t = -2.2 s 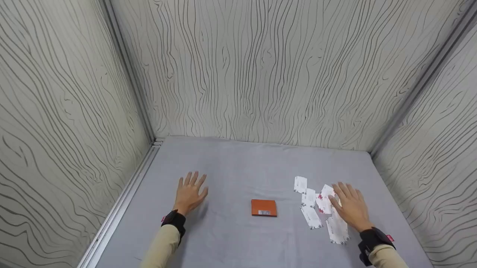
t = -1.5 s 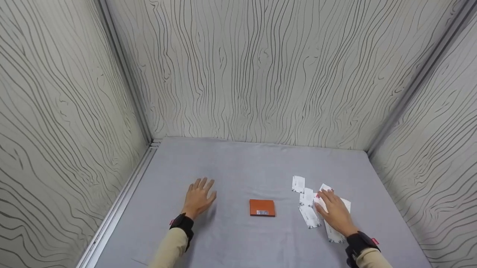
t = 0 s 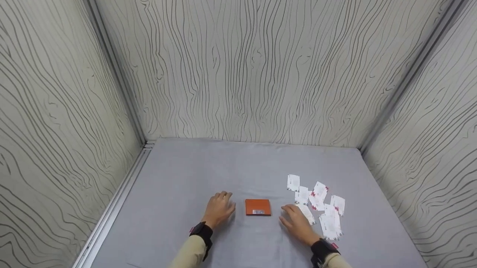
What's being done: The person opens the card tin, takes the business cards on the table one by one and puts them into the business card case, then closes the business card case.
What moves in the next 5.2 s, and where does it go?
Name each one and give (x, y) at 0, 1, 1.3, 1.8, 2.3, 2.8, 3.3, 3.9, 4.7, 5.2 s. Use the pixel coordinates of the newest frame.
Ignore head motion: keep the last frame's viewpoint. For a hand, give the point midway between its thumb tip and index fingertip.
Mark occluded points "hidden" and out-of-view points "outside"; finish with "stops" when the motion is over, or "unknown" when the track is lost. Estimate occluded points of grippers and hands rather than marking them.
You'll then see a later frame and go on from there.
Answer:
left hand: (239, 205) (254, 214) (254, 214) (255, 214) (256, 214) (256, 215) (255, 214) (256, 207) (255, 204) (255, 208)
right hand: (287, 219) (277, 221) stops

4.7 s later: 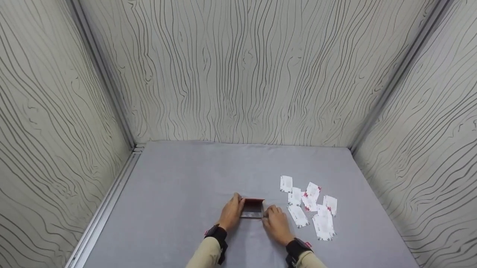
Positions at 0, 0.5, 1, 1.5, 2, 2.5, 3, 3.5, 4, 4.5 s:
right hand: (270, 224) (269, 224) (269, 224) (270, 224) (283, 216) (298, 215) (302, 219) (302, 219) (302, 216) (298, 215)

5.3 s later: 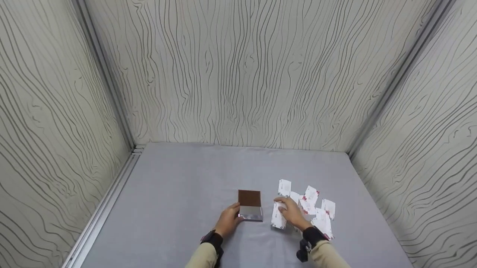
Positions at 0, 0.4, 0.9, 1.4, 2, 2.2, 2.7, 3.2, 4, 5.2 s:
white business card: (279, 216) (267, 210) (256, 207) (252, 207) (250, 206) (251, 207) (250, 209) stops
right hand: (283, 211) (277, 206) (271, 207) (266, 209) (265, 209) (265, 210) (264, 211) (263, 214) (264, 214) (293, 219)

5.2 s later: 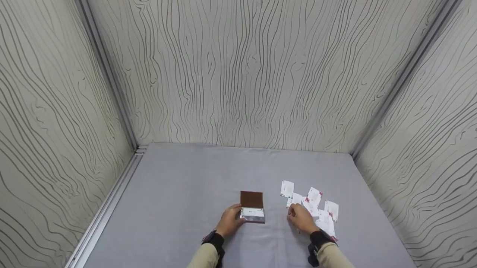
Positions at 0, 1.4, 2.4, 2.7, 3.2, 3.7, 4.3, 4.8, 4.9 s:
white business card: hidden (296, 218) (299, 223) (297, 222) (293, 218) (287, 214) (273, 209) (262, 205) (260, 205)
right hand: (295, 221) (301, 223) (301, 223) (300, 220) (295, 215) (290, 210) (282, 204) (274, 206) (272, 206)

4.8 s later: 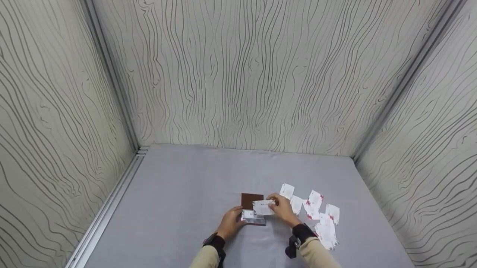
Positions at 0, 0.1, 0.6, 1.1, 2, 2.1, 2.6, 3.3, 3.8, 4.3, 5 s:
white business card: (263, 208) (261, 208) (256, 208) (254, 209) (252, 212) stops
right hand: (275, 208) (273, 208) (270, 209) (267, 212) (266, 214) (266, 215) (264, 218) (264, 220) (265, 220) (273, 220) (293, 227)

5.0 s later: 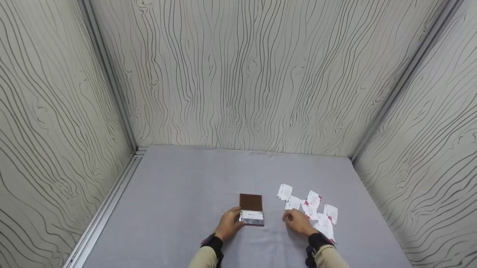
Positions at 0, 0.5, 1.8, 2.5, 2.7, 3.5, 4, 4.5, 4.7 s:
white business card: (323, 232) hidden (320, 236) (319, 237) (318, 237) (318, 238) (313, 231) (300, 230) (296, 228)
right hand: (292, 227) (304, 231) (324, 238) (323, 239) (323, 239) (322, 230) (320, 225) (311, 225) (308, 225)

